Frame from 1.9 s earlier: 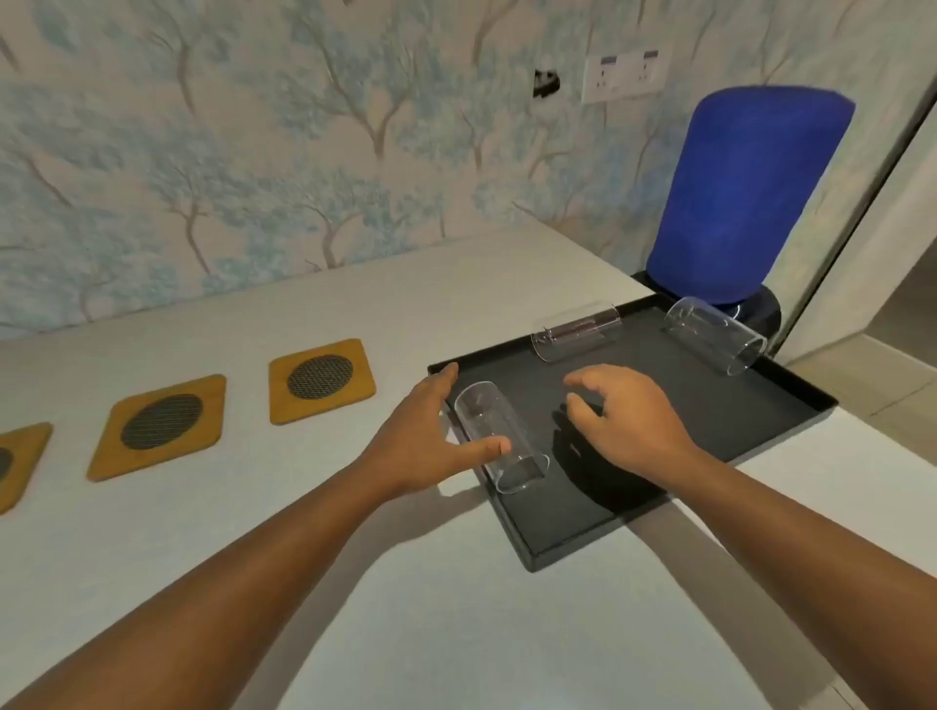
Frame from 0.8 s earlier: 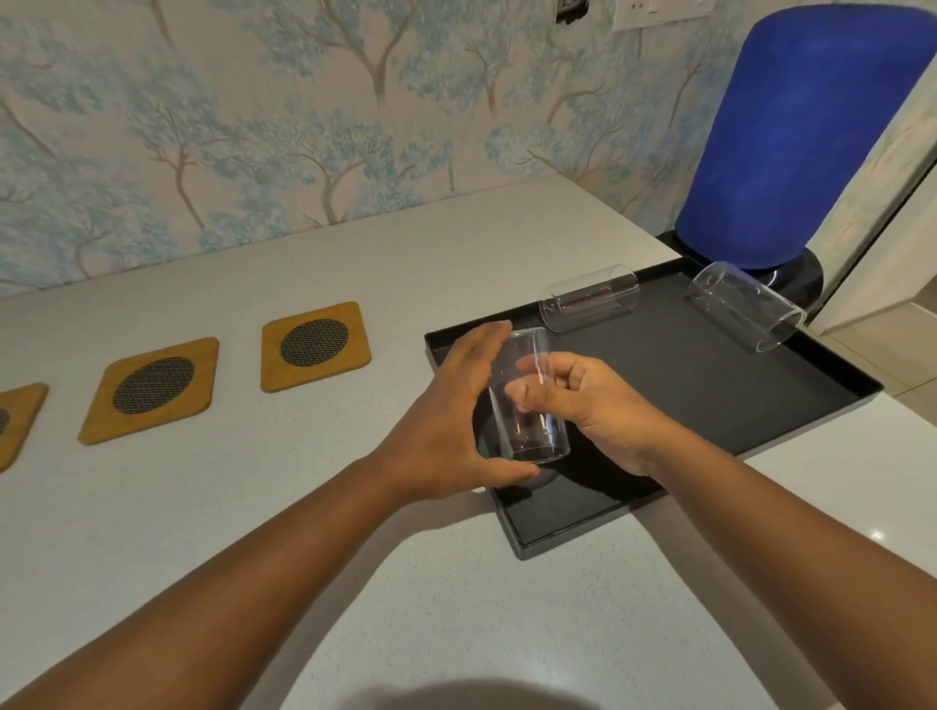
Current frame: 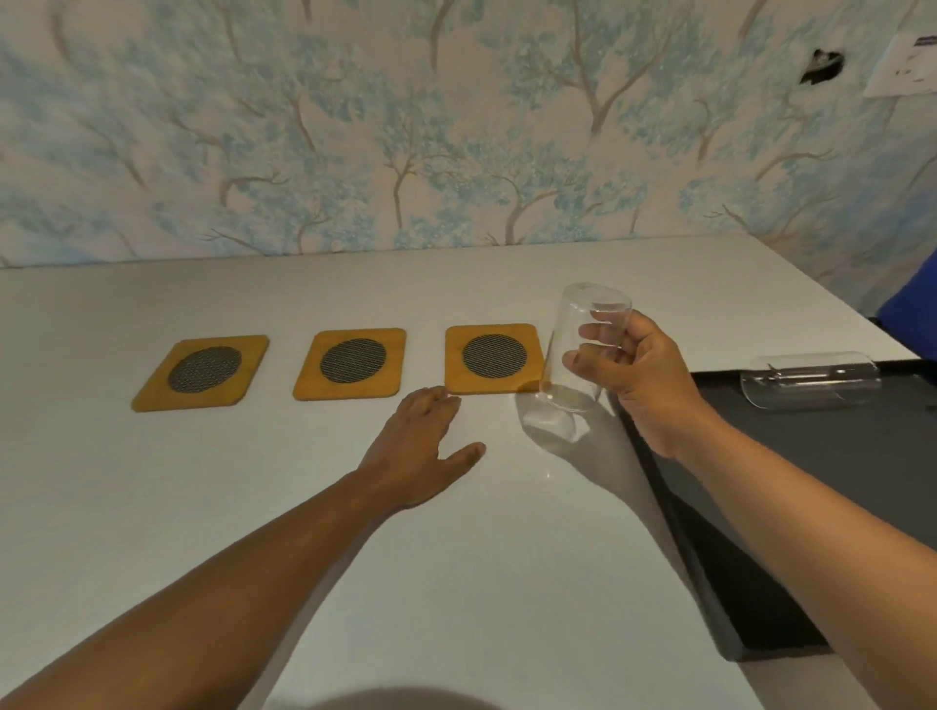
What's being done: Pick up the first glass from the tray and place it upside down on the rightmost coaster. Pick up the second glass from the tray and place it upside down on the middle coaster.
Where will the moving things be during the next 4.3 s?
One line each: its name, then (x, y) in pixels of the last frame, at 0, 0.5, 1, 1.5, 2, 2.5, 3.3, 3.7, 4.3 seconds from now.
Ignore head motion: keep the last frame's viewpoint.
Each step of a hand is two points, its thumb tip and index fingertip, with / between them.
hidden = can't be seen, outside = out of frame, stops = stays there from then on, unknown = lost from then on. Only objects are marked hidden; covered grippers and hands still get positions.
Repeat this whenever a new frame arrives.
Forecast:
clear drinking glass: (584, 347) (498, 309) (494, 320) stops
clear drinking glass: (810, 381) (810, 381) (810, 381) (810, 381) (810, 381) (784, 388) (782, 368) (678, 337) (415, 343)
left hand: (478, 440)/(455, 397) (469, 389)/(457, 364) (463, 387)/(457, 366) (463, 388)/(456, 368) (609, 409)/(615, 394) (687, 411)/(684, 372) (693, 396)/(688, 360) (555, 405)/(553, 398) (321, 396)/(317, 378)
right hand: (562, 356)/(582, 315) (481, 320)/(507, 285) (477, 333)/(504, 297) (501, 346)/(544, 301) (705, 372)/(719, 311) (840, 399)/(786, 331) (806, 395)/(783, 331) (671, 378)/(685, 305) (399, 383)/(415, 317)

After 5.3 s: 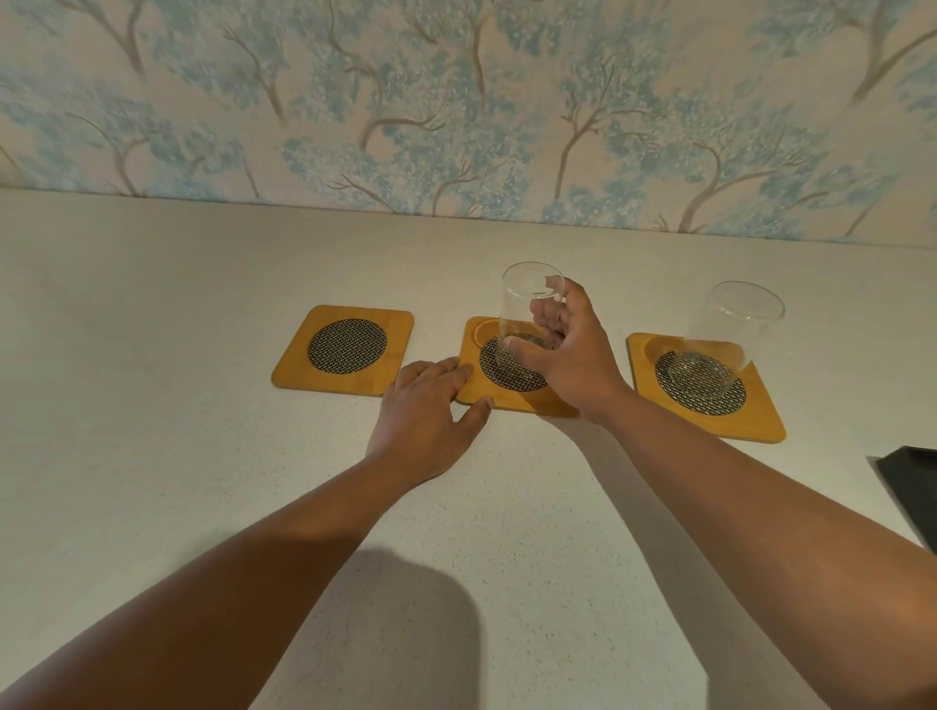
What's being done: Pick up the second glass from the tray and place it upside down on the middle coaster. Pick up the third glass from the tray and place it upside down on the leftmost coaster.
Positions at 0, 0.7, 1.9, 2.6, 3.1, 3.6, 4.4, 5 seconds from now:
clear drinking glass: hidden hidden outside outside outside (743, 418) (352, 307) (344, 305)
left hand: (487, 398)/(466, 363) (489, 410)/(476, 378) outside outside outside (565, 492)/(568, 487) (313, 377)/(286, 334) (310, 374)/(291, 341)
right hand: (504, 346)/(539, 286) (535, 381)/(576, 314) outside outside outside (718, 456)/(747, 381) (327, 340)/(361, 278) (316, 335)/(362, 275)

